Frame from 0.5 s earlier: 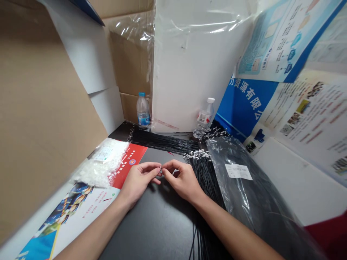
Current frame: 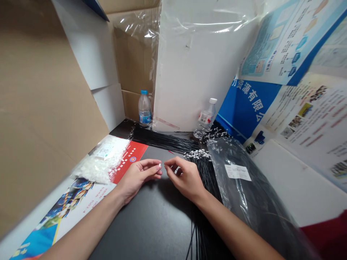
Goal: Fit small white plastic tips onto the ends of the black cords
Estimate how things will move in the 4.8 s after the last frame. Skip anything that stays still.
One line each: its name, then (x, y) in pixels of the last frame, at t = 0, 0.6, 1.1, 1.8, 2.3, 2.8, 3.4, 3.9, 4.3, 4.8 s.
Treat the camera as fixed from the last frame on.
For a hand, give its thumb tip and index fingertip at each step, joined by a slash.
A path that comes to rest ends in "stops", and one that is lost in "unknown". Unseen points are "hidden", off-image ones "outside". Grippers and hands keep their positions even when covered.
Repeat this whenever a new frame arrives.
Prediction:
small white plastic tip: (160, 166) (160, 167) (162, 168) (159, 169) (160, 169) (161, 171) (163, 143) hidden hidden hidden
thin black cord: (164, 166) hidden hidden hidden hidden hidden (172, 182) (195, 201) hidden hidden
left hand: (163, 167)/(161, 163) (162, 168)/(163, 166) (164, 168)/(163, 167) (163, 169)/(162, 167) (164, 170)/(162, 168) (165, 172)/(162, 172) (168, 144)/(162, 142) (200, 159)/(202, 155) (123, 165)/(124, 161) (119, 166)/(124, 160)
right hand: (167, 166)/(164, 168) (166, 168)/(164, 172) (165, 170)/(163, 174) (161, 171)/(160, 166) (160, 169)/(163, 176) (163, 172)/(163, 178) (200, 255)/(176, 224) (242, 228)/(243, 226) (223, 211)/(217, 207) (150, 149)/(149, 146)

